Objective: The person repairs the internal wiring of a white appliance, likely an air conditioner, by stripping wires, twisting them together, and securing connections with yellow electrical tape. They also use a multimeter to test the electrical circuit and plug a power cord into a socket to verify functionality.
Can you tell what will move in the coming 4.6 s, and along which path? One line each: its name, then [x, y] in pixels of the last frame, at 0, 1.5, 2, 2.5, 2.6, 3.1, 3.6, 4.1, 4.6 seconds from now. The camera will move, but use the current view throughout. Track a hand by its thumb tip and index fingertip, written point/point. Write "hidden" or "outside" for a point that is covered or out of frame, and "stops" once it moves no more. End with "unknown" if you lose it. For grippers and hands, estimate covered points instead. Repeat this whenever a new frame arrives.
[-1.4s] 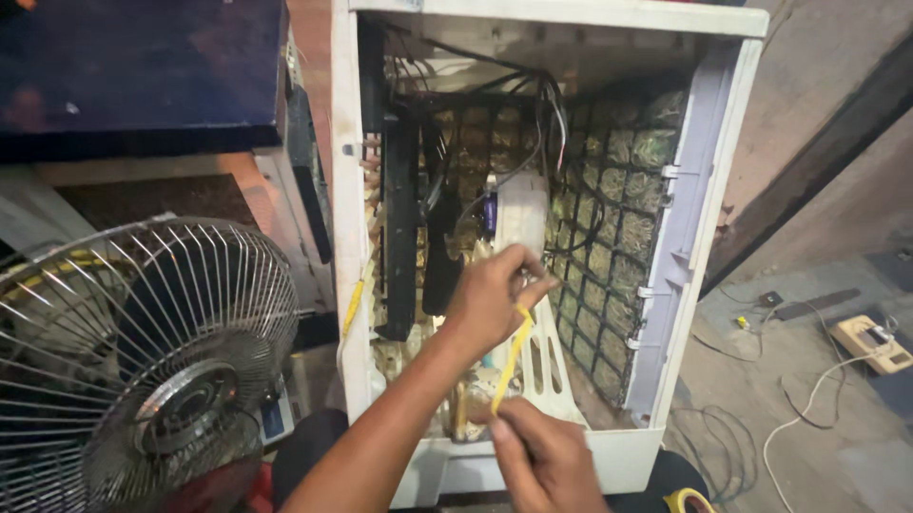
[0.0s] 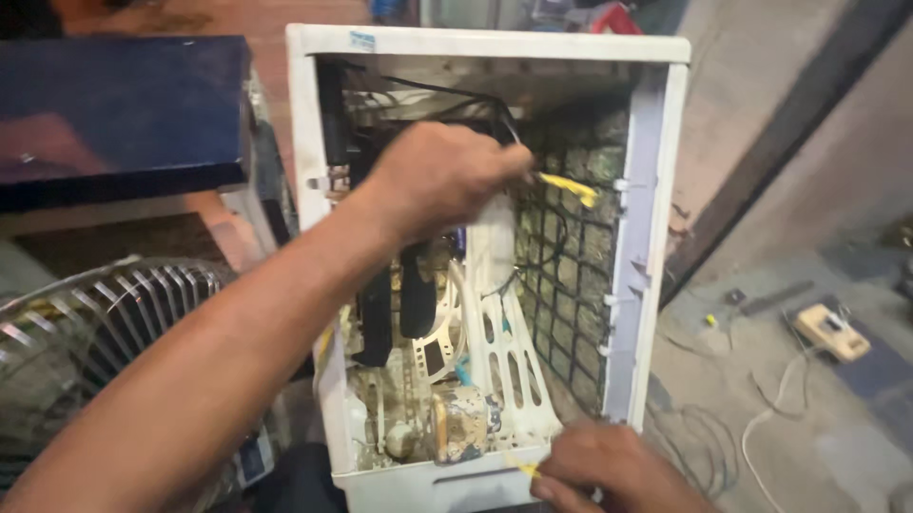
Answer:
black cable with stripped ends: [522, 168] [573, 282] [577, 296] [546, 285] [547, 276] [548, 299] [540, 313] [541, 319] [525, 319]
left hand: [504, 167]/[507, 163] [580, 282]/[577, 289] [580, 310]/[572, 303] [535, 277]/[537, 271] [540, 283]/[542, 278] [541, 302]/[541, 303] [529, 301]/[547, 306] [536, 314]/[535, 314] [512, 297]/[530, 294]
right hand: [571, 466]/[577, 465] [620, 435]/[603, 397] [595, 295]/[589, 290] [579, 293]/[574, 286] [563, 287]/[562, 280] [556, 309]/[562, 302] [549, 326]/[558, 321] [547, 331]/[549, 330] [548, 331]/[546, 340]

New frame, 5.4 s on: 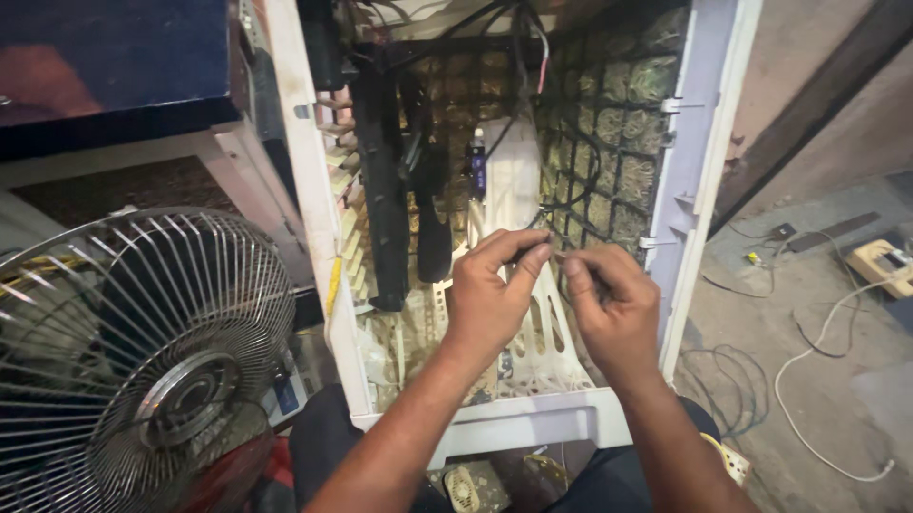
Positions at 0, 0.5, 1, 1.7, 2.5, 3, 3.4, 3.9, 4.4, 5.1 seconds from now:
black cable with stripped ends: [551, 249] [554, 267] [571, 277] [505, 244] [464, 257] [444, 263] [475, 259] [478, 265] [503, 218] [681, 212]
white power cord: hidden hidden hidden [682, 358] [692, 399] [713, 448] [712, 447] [718, 446] hidden hidden
left hand: [546, 250]/[546, 235] [549, 272]/[546, 268] [559, 283]/[562, 273] [490, 273]/[513, 249] [426, 280]/[433, 260] [439, 274]/[446, 258] [466, 279]/[474, 265] [466, 282]/[475, 268] [512, 238]/[505, 230] [339, 180]/[343, 157]
right hand: [570, 266]/[568, 261] [569, 272]/[575, 264] [580, 288]/[594, 274] [804, 329]/[802, 334] [723, 422]/[727, 417] [735, 457]/[749, 462] [729, 458]/[745, 463] [732, 461]/[749, 463] [846, 396]/[854, 388] [733, 189]/[722, 188]

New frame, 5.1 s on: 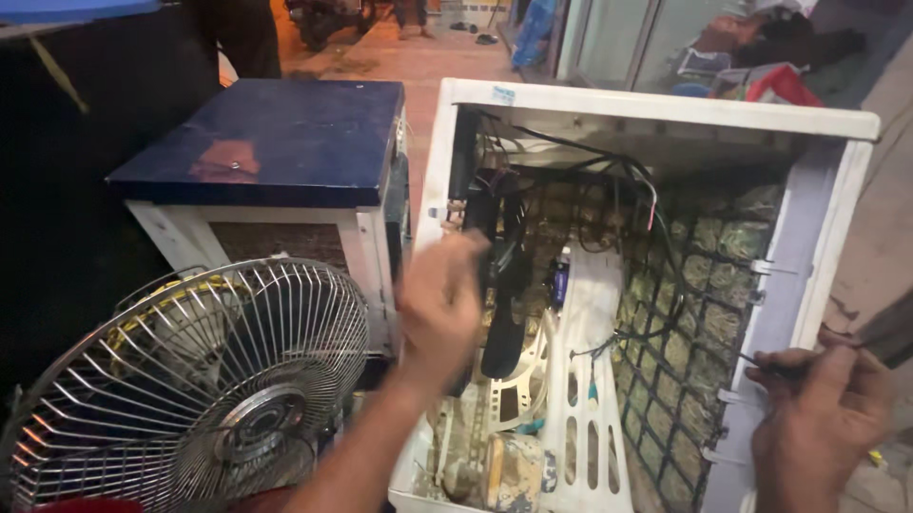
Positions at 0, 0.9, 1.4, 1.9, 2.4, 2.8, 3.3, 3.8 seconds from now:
black cable with stripped ends: [778, 368] [798, 348] [804, 360] [806, 357] [809, 363] [816, 365] [807, 372] [776, 386]
left hand: [462, 270]/[472, 253] [453, 145]/[454, 129] [451, 125]/[466, 133] [453, 117]/[461, 131] [430, 165]/[437, 169] [434, 174]/[437, 156] [427, 170]/[428, 159] [435, 158]/[441, 161]
right hand: [839, 358]/[826, 354] [798, 350]/[804, 344] [806, 357]/[811, 351] [812, 361]/[814, 354] [817, 364]/[816, 360] [822, 363]/[821, 360] [822, 362]/[826, 349] [794, 374]/[801, 359]

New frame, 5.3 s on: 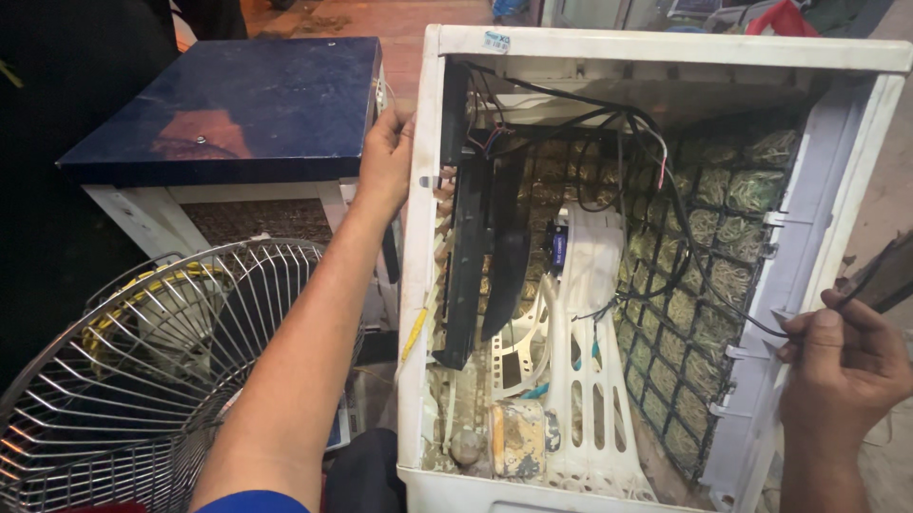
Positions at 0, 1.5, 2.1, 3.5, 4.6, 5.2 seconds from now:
black cable with stripped ends: [810, 325] outside outside [828, 310] stops
left hand: [417, 115]/[425, 122] [569, 162]/[570, 161] [572, 145]/[568, 145] [419, 150]/[425, 143] [424, 142]/[423, 129] [412, 125]/[418, 132]
right hand: [827, 310]/[827, 305] outside outside [876, 286]/[872, 282] [888, 290]/[870, 283] [889, 286]/[869, 283]

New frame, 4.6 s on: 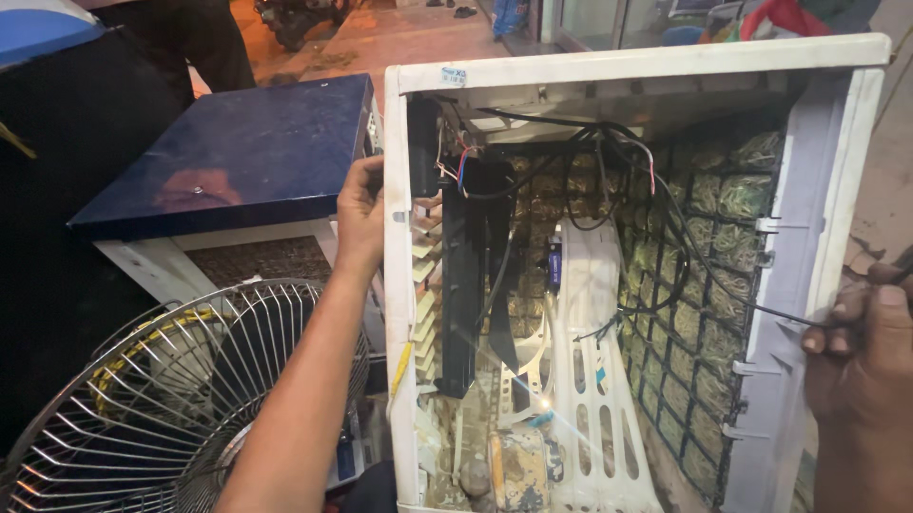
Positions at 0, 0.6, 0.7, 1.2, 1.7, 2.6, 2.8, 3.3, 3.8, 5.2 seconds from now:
black cable with stripped ends: [830, 326] [826, 323] [826, 324] [824, 324] [826, 326] [831, 326] [831, 327] [836, 331] [857, 339] [842, 339]
left hand: [396, 177]/[394, 164] [384, 161]/[391, 167] [383, 161]/[391, 166] [383, 162]/[391, 169] [385, 154]/[390, 166] [392, 154]/[398, 167] [388, 156]/[401, 166] [386, 155]/[397, 168] [391, 163]/[398, 164] [391, 171]/[397, 160]
right hand: [892, 295]/[873, 288] [893, 291]/[872, 287] [892, 292]/[872, 289] [888, 294]/[873, 290] [890, 296]/[875, 289] [888, 294]/[877, 291] [884, 293]/[876, 291] [890, 300]/[884, 310] [898, 292]/[888, 299] [885, 301]/[866, 317]

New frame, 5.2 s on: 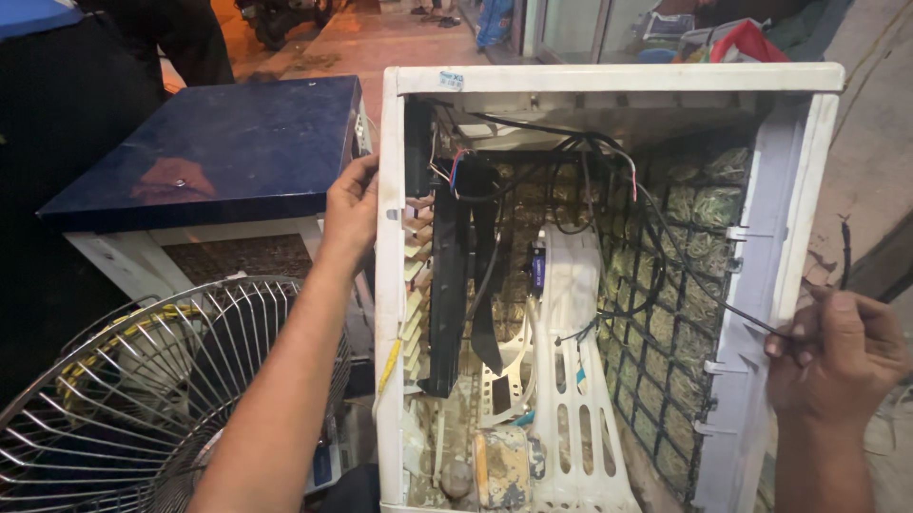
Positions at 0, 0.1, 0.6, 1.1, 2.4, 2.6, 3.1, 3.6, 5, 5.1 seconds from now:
black cable with stripped ends: [802, 338] [801, 338] [802, 338] [800, 338] [709, 367] [746, 347] [810, 352] [798, 354] [770, 359] [771, 358]
left hand: [385, 171]/[391, 161] [382, 167]/[392, 162] [386, 153]/[395, 164] [380, 167]/[392, 174] [376, 169]/[391, 173] [377, 166]/[390, 170] [382, 169]/[392, 173] [386, 170]/[395, 173] [394, 173]/[392, 161] [393, 174]/[393, 164]
right hand: [839, 303]/[823, 318] [838, 303]/[820, 317] [838, 303]/[821, 317] [840, 303]/[822, 315] [728, 340]/[712, 336] [777, 329]/[755, 337] [878, 349]/[854, 345] [859, 352]/[834, 345] [815, 364]/[788, 356] [818, 363]/[796, 348]

